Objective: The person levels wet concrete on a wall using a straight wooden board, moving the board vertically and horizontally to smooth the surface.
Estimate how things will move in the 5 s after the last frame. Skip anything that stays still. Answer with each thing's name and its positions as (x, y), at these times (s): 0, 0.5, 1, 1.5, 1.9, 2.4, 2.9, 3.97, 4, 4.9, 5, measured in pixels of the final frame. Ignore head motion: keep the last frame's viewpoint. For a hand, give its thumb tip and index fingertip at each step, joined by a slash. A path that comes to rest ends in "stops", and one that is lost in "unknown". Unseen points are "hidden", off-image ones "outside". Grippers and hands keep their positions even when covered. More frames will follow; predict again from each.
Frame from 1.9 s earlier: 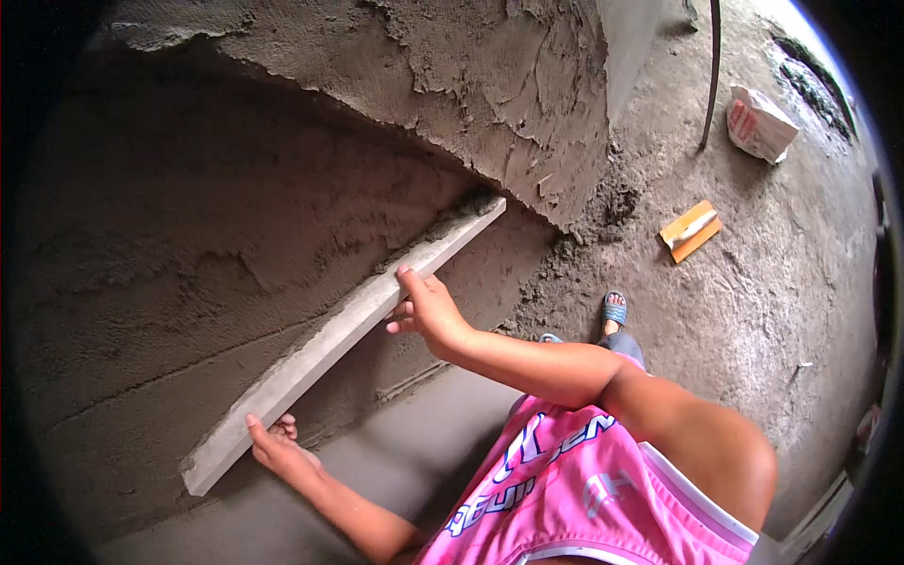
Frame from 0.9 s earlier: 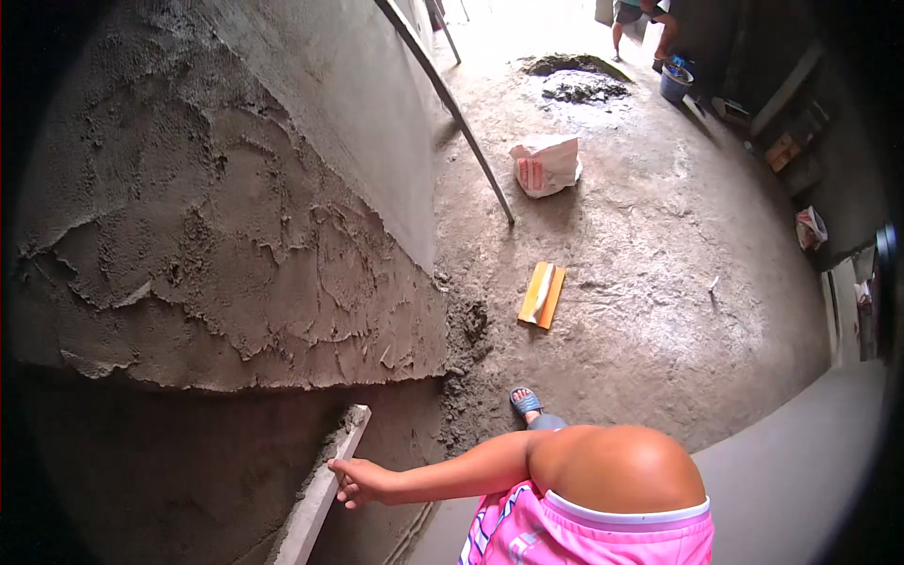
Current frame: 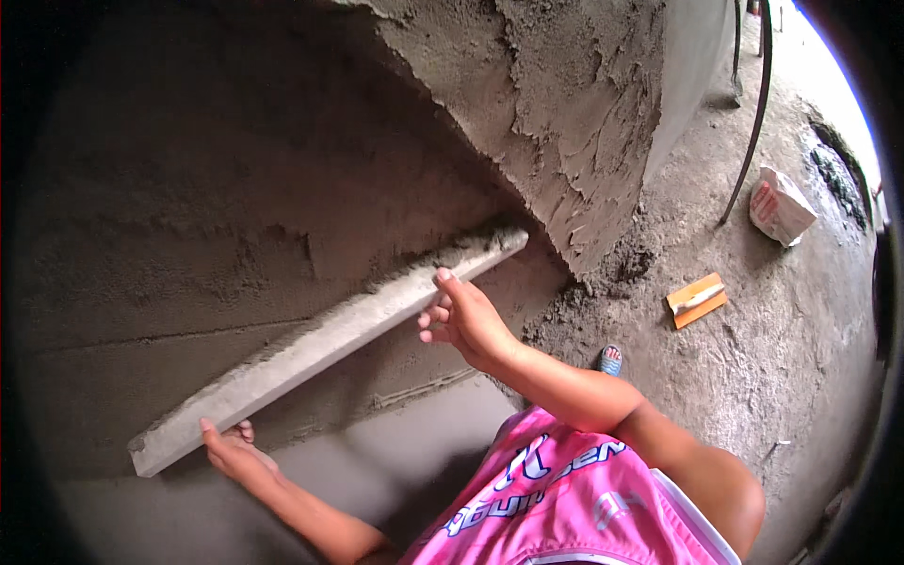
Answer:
long grey straightedge board: (328, 339) (316, 326) (406, 367) (371, 357) (360, 382) (466, 359) (485, 289) (483, 237) (487, 240) (427, 244) (410, 233)
left hand: (199, 420)/(218, 412) (162, 439)/(179, 422) (395, 388)/(392, 388) (347, 376)/(366, 397) (294, 424)/(319, 431) (387, 443)/(410, 439) (446, 381)/(468, 378) (444, 360)/(464, 361) (446, 361)/(466, 361) (432, 359)/(453, 358) (433, 355)/(444, 354)
right hand: (442, 272)/(432, 290) (413, 276)/(396, 298) (526, 320)/(521, 329) (509, 311)/(501, 328) (492, 315)/(486, 335) (517, 312)/(509, 315) (472, 303)/(477, 287) (466, 284)/(480, 273) (470, 284)/(483, 274) (422, 286)/(438, 261) (413, 277)/(430, 253)

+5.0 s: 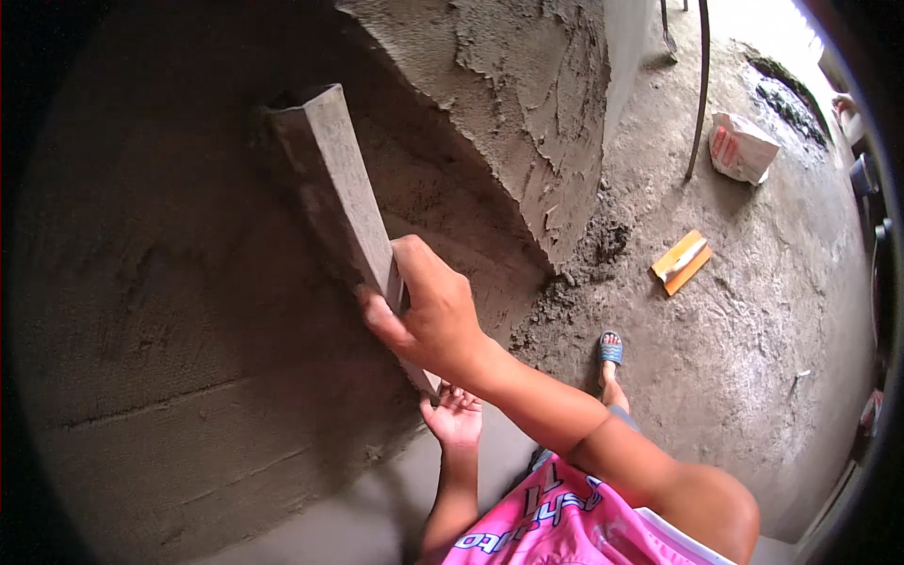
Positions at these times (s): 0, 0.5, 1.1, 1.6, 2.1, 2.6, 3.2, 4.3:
long grey straightedge board: (364, 254) (432, 273) (481, 253) (511, 262) (425, 186) (465, 252) (527, 252) (233, 301)
left hand: (424, 389)/(437, 386) (438, 389)/(460, 385) (457, 377)/(477, 376) (473, 369)/(488, 366) (461, 375)/(471, 367) (471, 369)/(485, 357) (489, 375)/(499, 369) (401, 403)/(375, 431)
right hand: (374, 300)/(388, 265) (430, 292)/(443, 273) (463, 301)/(474, 285) (490, 305)/(500, 294) (448, 309)/(461, 283) (473, 301)/(485, 284) (503, 314)/(512, 300) (205, 447)/(239, 393)

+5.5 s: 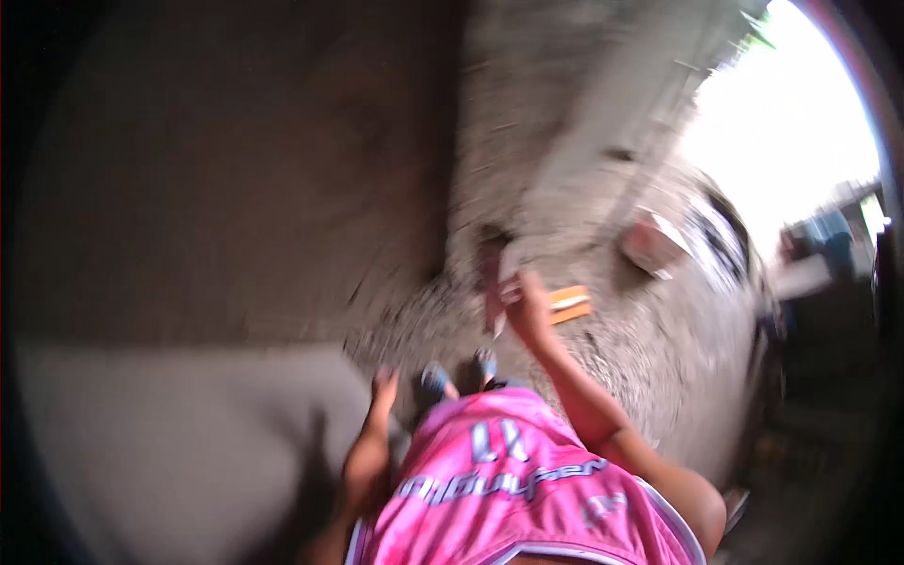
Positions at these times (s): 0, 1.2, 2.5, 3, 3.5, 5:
long grey straightedge board: (499, 282) (409, 311) (339, 290) (335, 276) (317, 260) (297, 261)
left hand: (399, 370)/(393, 369) (416, 379)/(416, 381) (322, 322)/(330, 309) (313, 313)/(324, 302) (297, 297)/(311, 286) (276, 299)/(286, 289)
right hand: (505, 292)/(514, 287) (425, 297)/(431, 300) (364, 244)/(368, 251) (373, 212)/(372, 212) (375, 161)/(372, 171) (355, 156)/(351, 166)

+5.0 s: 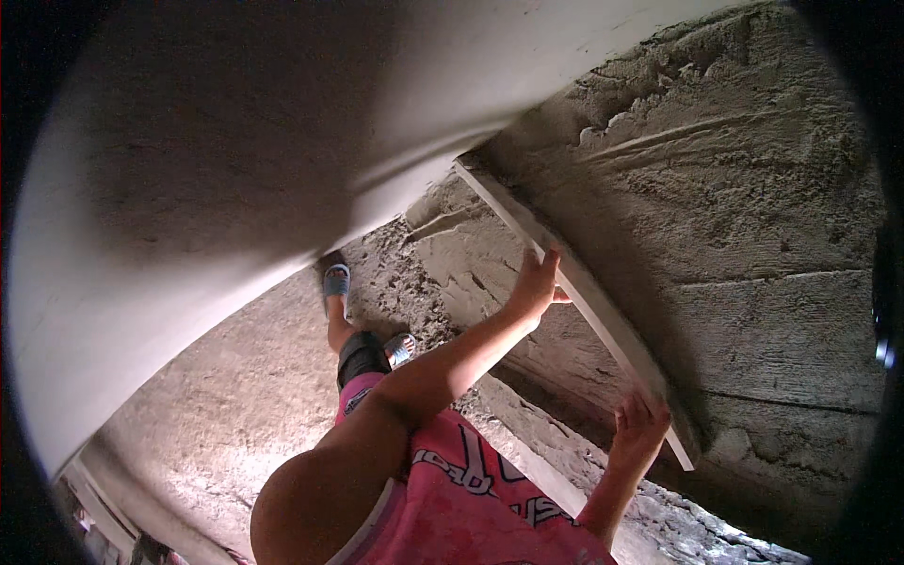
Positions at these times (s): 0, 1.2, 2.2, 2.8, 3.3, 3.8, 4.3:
long grey straightedge board: (590, 299) (534, 304) (586, 298) (526, 299) (549, 294) (581, 293) (541, 298)
left hand: (553, 249)/(549, 252) (486, 258)/(484, 265) (541, 247)/(542, 257) (480, 254)/(482, 261) (505, 248)/(504, 256) (543, 253)/(538, 259) (499, 250)/(497, 258)
right hand: (670, 410)/(657, 391) (596, 370)/(581, 361) (662, 404)/(650, 387) (584, 366)/(571, 356) (608, 376)/(598, 363) (656, 404)/(644, 386) (605, 375)/(587, 363)

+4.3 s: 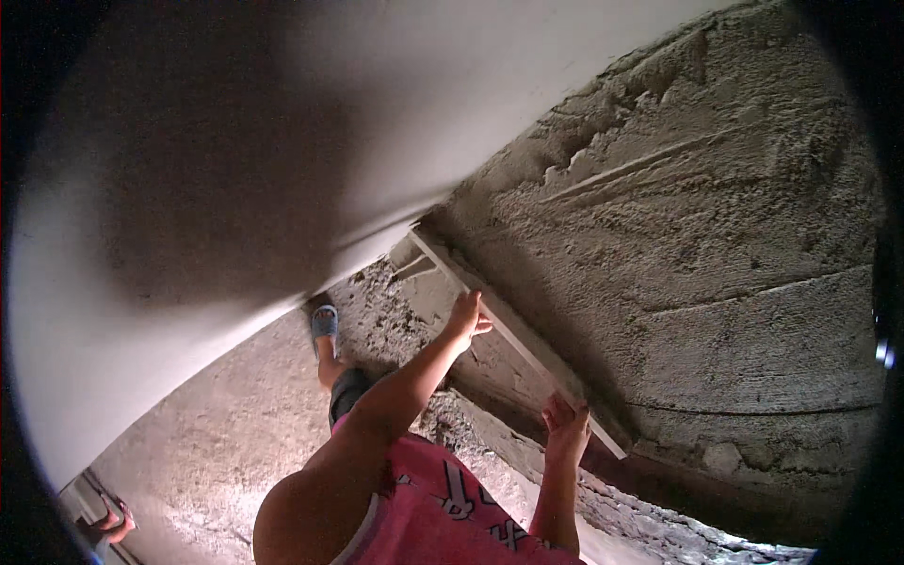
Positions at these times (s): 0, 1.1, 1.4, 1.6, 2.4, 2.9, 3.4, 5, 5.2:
long grey straightedge board: (523, 335) (654, 331) (689, 330) (709, 326) (707, 352) (694, 341) (778, 307) (431, 359) (441, 352)
left hand: (479, 290)/(479, 297) (623, 287)/(615, 290) (670, 289)/(655, 290) (701, 289)/(682, 286) (692, 329)/(681, 336) (671, 304)/(657, 313) (800, 313)/(775, 303) (372, 405)/(363, 404) (402, 365)/(398, 372)
right hand: (590, 405)/(571, 395) (738, 468)/(728, 449) (760, 475)/(753, 459) (777, 481)/(768, 463) (775, 501)/(774, 478) (772, 476)/(765, 453) (808, 496)/(812, 484) (428, 367)/(432, 377) (439, 360)/(442, 369)

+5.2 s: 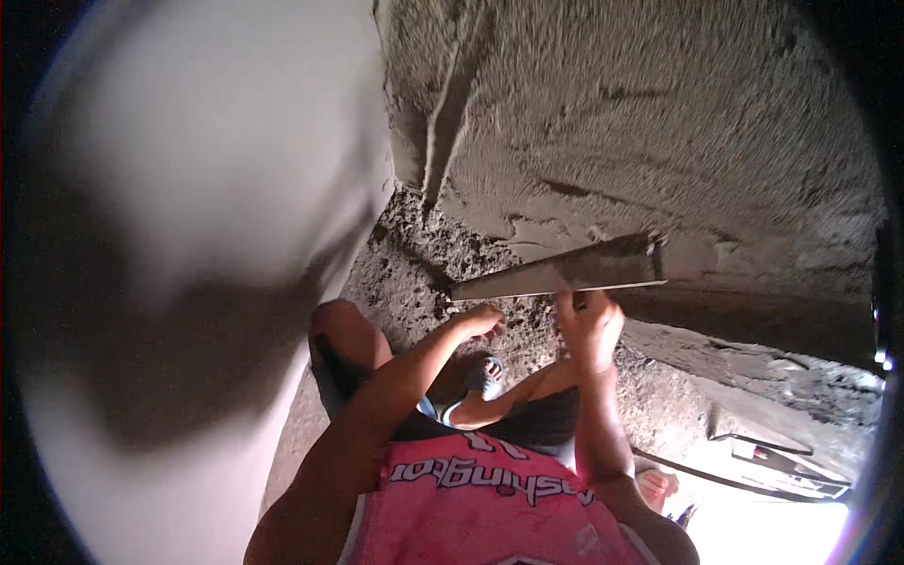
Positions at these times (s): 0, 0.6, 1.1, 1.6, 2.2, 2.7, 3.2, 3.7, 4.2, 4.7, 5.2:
long grey straightedge board: (562, 271) (606, 280) (569, 235) (564, 253) (561, 215) (570, 204) (596, 184) (607, 193) (563, 198) (583, 181) (636, 134)
left hand: (503, 317)/(503, 330) (487, 282)/(509, 287) (476, 205)/(489, 212) (452, 238)/(476, 237) (459, 182)/(468, 187) (472, 171)/(479, 176) (492, 154)/(496, 156) (507, 166)/(512, 169) (464, 172)/(477, 176) (480, 147)/(488, 147) (514, 106)/(517, 107)
right hand: (566, 287)/(578, 299) (643, 296)/(638, 315) (677, 280)/(659, 289) (632, 276)/(616, 293) (656, 258)/(638, 266) (691, 249)/(671, 248) (743, 262)/(729, 254) (773, 292)/(758, 281) (673, 237)/(655, 241) (731, 234)/(709, 238) (820, 237)/(802, 227)

